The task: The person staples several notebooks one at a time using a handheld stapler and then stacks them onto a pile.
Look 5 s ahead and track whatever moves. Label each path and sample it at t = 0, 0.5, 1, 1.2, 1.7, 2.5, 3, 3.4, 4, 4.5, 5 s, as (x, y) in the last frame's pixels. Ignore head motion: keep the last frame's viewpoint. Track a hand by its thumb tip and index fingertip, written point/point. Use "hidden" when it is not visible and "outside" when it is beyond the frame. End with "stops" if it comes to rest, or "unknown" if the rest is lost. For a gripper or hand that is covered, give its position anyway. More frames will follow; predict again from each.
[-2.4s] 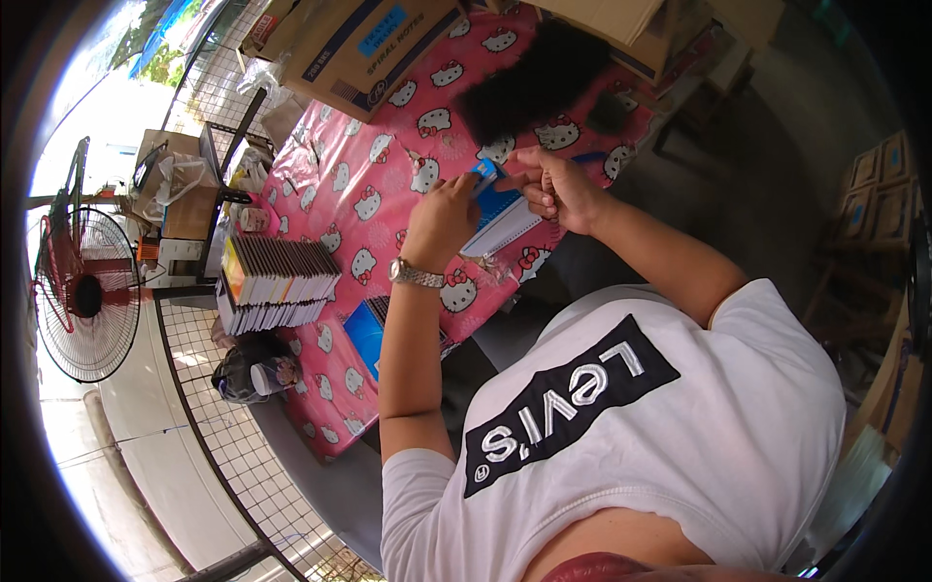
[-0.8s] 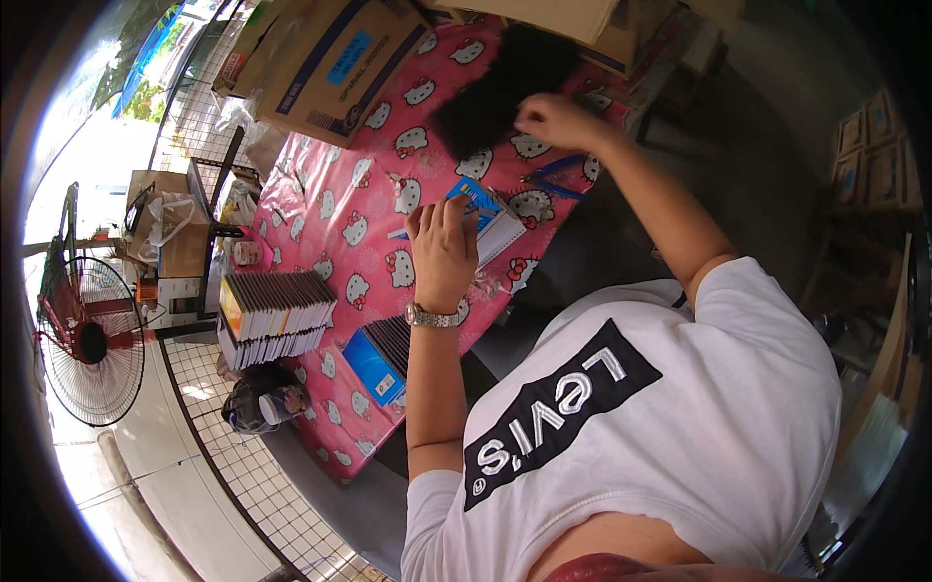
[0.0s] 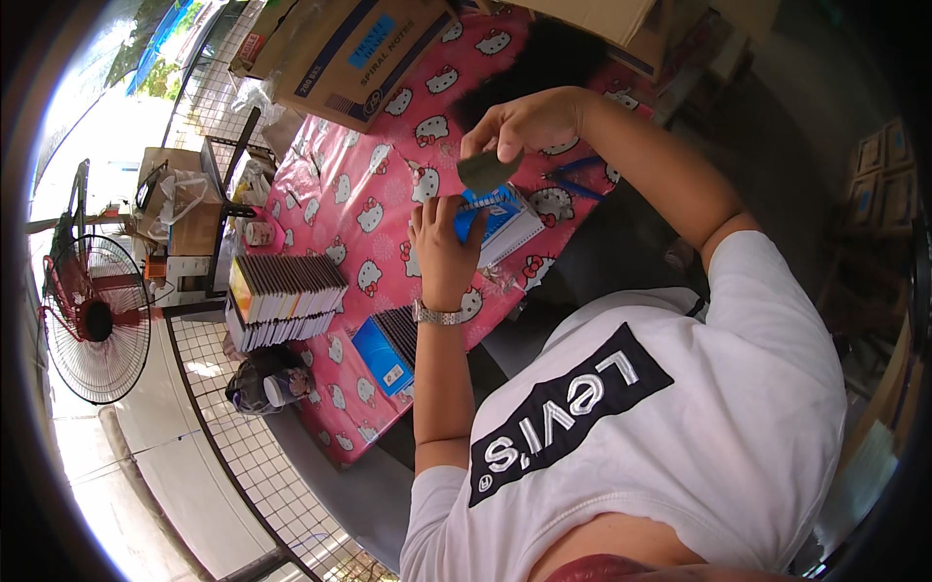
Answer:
blue spiral notebook: (470, 215) (465, 205) (466, 206) (456, 192) (450, 179) (376, 355) stops
blue-handled pliers: (574, 176) (574, 176) (574, 176) (551, 189) (456, 236) (571, 177) stops
small dark green pad: (486, 170) (467, 181) (592, 121) (600, 116) stops
left hand: (482, 211)/(462, 196) (451, 217)/(437, 201) (433, 213)/(430, 203) (428, 215)/(423, 202) (439, 211)/(427, 193) (376, 387)/(366, 385) (458, 259)/(443, 243) (501, 223)/(497, 206) (494, 221)/(496, 208) (489, 210)/(491, 197) (488, 207)/(486, 192)
right hand: (503, 178)/(484, 175) (483, 182)/(468, 184) (592, 134)/(590, 105) (575, 187)/(566, 156) (496, 234)/(474, 195) (539, 105)/(538, 87) (551, 69)/(548, 62) (550, 67)/(543, 61) (546, 104)/(524, 96) (531, 211)/(523, 200) (521, 208)/(516, 198)

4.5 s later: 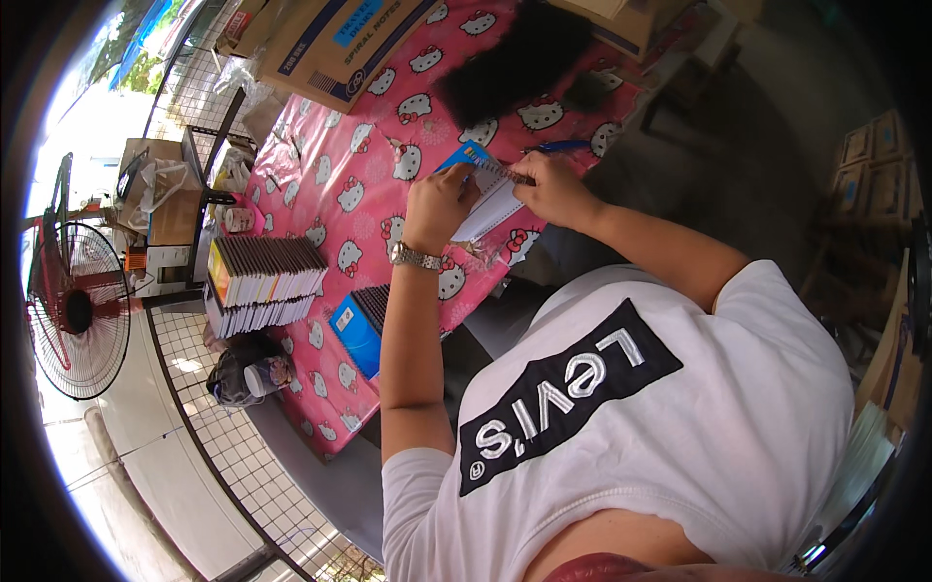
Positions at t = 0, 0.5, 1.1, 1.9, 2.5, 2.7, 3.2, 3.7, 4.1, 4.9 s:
blue spiral notebook: (466, 183) (466, 183) (463, 183) (456, 178) (444, 177) (445, 179) (444, 176) (421, 165) (449, 178) (447, 180)
blue spiral notebook: hidden hidden hidden hidden (489, 197) (489, 197) (489, 197) (462, 202) (469, 191) (469, 191)
small dark green pad: (587, 92) (587, 92) (587, 92) (587, 92) (587, 92) (587, 92) (587, 92) (587, 92) (579, 83) (465, 137)
left hand: (473, 185)/(475, 172) (472, 181)/(470, 167) (469, 183)/(467, 168) (477, 184)/(470, 167) (442, 173)/(447, 156) (447, 174)/(449, 158) (458, 161)/(452, 145) (422, 147)/(417, 133) (468, 167)/(464, 155) (458, 178)/(439, 165)
right hand: (516, 186)/(508, 175) (506, 182)/(500, 173) (511, 199)/(502, 176) (492, 168)/(495, 141) (496, 142)/(479, 133) (487, 145)/(470, 138) (485, 153)/(472, 141) (487, 208)/(474, 184) (558, 103)/(561, 76) (476, 142)/(460, 144)

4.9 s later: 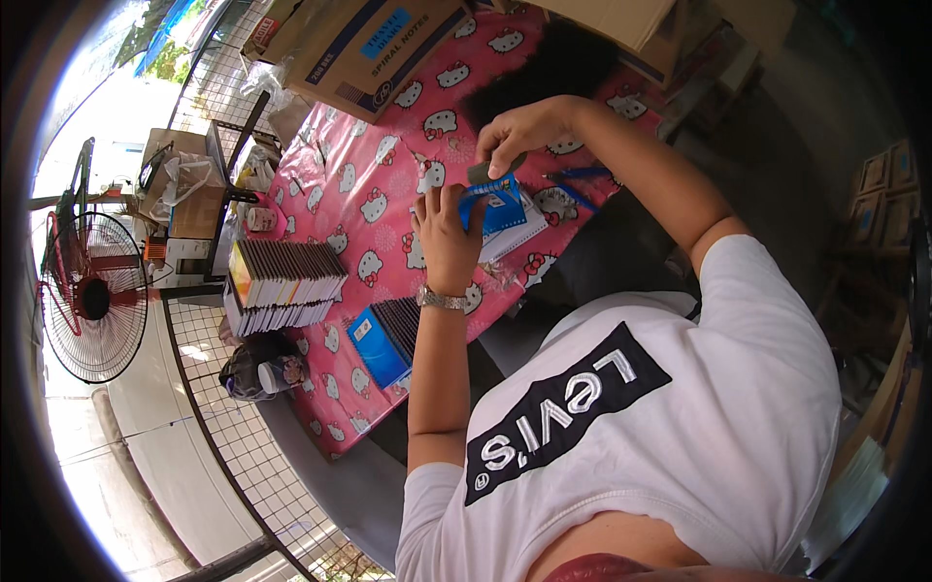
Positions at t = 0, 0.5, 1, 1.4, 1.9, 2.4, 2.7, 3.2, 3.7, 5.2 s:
blue spiral notebook: (469, 205) (470, 206) (469, 208) (464, 200) (458, 200) (445, 206) (337, 324) (376, 345) stops
blue-handled pliers: (577, 182) (577, 182) (577, 182) (577, 182) (502, 232) (465, 255) (563, 183) (591, 180) stops
small dark green pad: (488, 170) (471, 158) (452, 187) (610, 118) stops
left hand: (479, 202)/(461, 188) (443, 210)/(436, 199) (444, 212)/(435, 200) (430, 211)/(428, 204) (438, 220)/(433, 214) (432, 234)/(425, 223) (323, 294)/(325, 290) (374, 348)/(356, 333) (446, 248)/(428, 225) (493, 214)/(495, 201)
right hand: (499, 168)/(483, 167) (480, 175)/(463, 176) (464, 185)/(456, 183) (592, 141)/(595, 105) (522, 239)/(503, 186) (491, 254)/(473, 226) (575, 190)/(566, 159) (567, 73)/(570, 64) (554, 54)/(553, 47) (536, 203)/(528, 198)

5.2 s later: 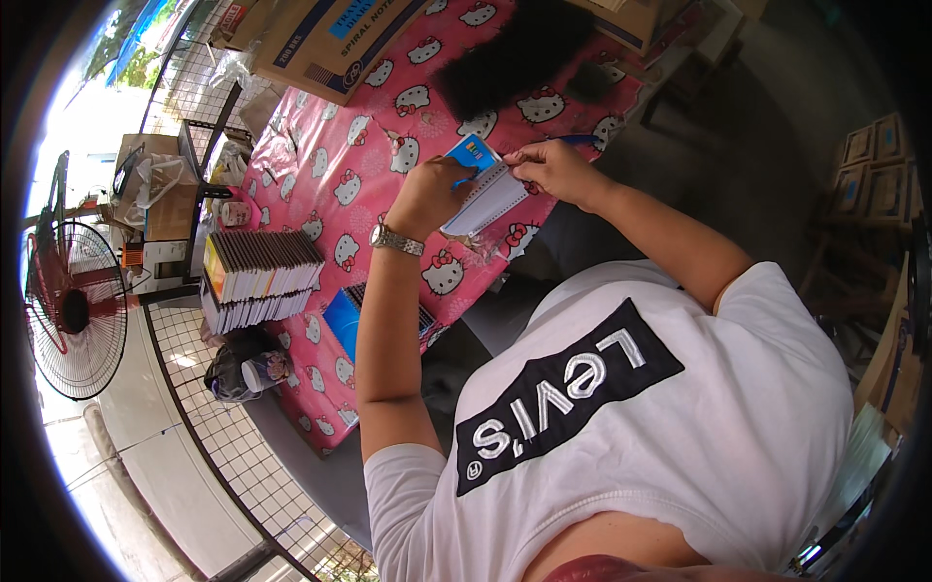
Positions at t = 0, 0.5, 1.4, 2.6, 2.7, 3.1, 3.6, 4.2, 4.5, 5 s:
blue spiral notebook: (472, 178) (471, 177) (459, 163) (461, 173) (461, 174) (462, 175) (463, 179) (451, 178) stops
small dark green pad: (590, 83) (590, 83) (590, 83) (590, 83) (590, 83) (587, 85) (472, 148) (524, 111) (542, 97) (542, 97)
left hand: (471, 185)/(473, 171) (464, 179)/(467, 168) (445, 166)/(444, 150) (472, 173)/(465, 158) (472, 175)/(466, 160) (469, 178)/(460, 159) (474, 180)/(453, 166) (465, 178)/(447, 163) (456, 176)/(442, 162) (455, 175)/(443, 160)
right hand: (515, 171)/(507, 167) (516, 167)/(512, 162) (503, 139)/(502, 148) (496, 161)/(480, 150) (492, 163)/(473, 144) (583, 102)/(584, 81) (481, 140)/(462, 152) (515, 123)/(523, 98) (469, 171)/(476, 151) (470, 168)/(463, 146)

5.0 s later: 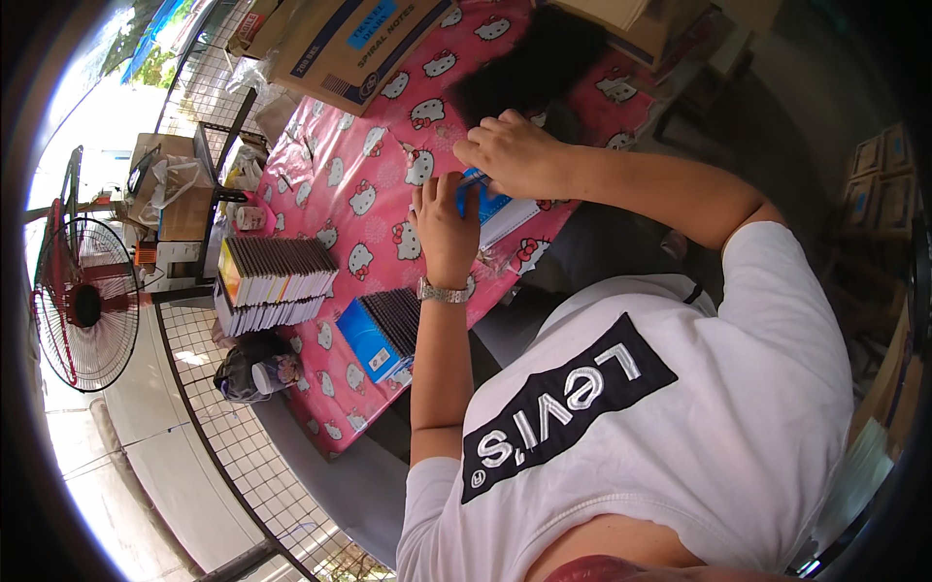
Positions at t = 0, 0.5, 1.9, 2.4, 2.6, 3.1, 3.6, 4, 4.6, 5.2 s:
blue spiral notebook: (469, 199) (470, 206) (469, 194) (461, 179) (461, 179) (448, 187) (365, 337) stops
blue-handled pliers: (575, 168) (575, 168) (575, 168) (550, 165) (458, 223) (462, 217) (574, 154) stops
small dark green pad: (559, 119) (559, 119) (544, 96) (601, 95) stops
left hand: (470, 190)/(459, 175) (468, 200)/(459, 182) (444, 195)/(436, 189) (436, 203)/(431, 197) (438, 208)/(433, 201) (420, 229)/(412, 220) (365, 375)/(353, 374) (442, 259)/(424, 242) (460, 183)/(458, 172) (461, 182)/(450, 165)
right hand: (485, 183)/(478, 161) (481, 183)/(477, 177) (547, 114)/(557, 92) (558, 177)/(556, 144) (508, 223)/(488, 183) (491, 225)/(472, 194) (530, 73)/(532, 59) (526, 61)/(525, 57) (524, 65)/(521, 55) (492, 177)/(491, 167)

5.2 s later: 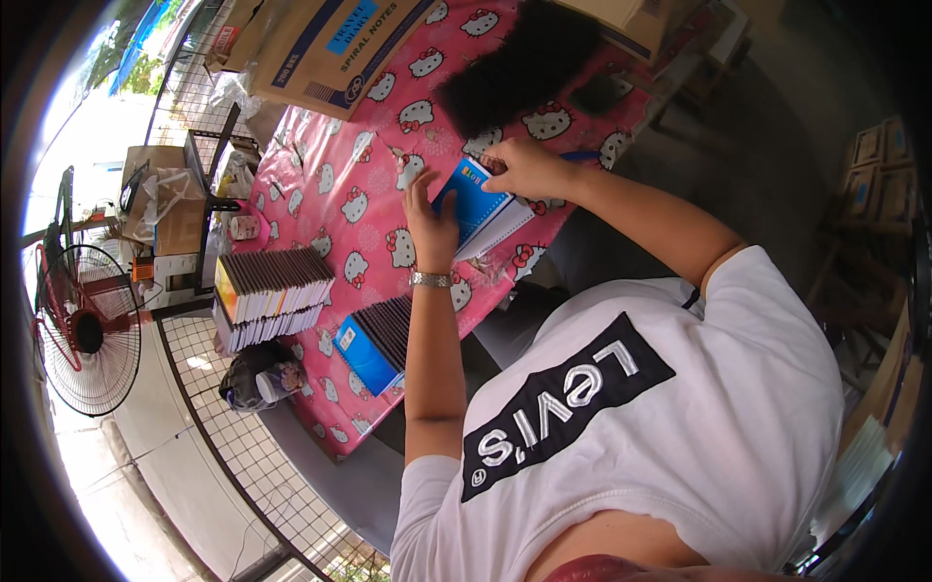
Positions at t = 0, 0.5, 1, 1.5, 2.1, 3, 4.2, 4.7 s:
blue spiral notebook: (475, 202) (454, 214) (454, 221) (453, 216) (453, 223) (463, 216) (460, 194) (458, 192)
blue-handled pliers: (578, 157) (578, 157) (578, 157) (578, 157) (578, 157) (578, 157) (560, 168) (468, 234)
small dark green pad: (599, 93) (599, 93) (599, 93) (599, 93) (599, 93) (476, 182) (596, 98) (596, 98)
left hand: (452, 191)/(440, 174) (448, 205)/(446, 185) (465, 209)/(459, 192) (466, 202)/(456, 189) (465, 210)/(454, 195) (479, 212)/(456, 198) (428, 218)/(425, 209) (432, 222)/(429, 210)
right hand: (484, 185)/(482, 173) (495, 177)/(495, 145) (489, 183)/(472, 176) (492, 188)/(471, 183) (469, 198)/(469, 185) (491, 171)/(464, 183) (566, 184)/(562, 150) (480, 251)/(459, 212)

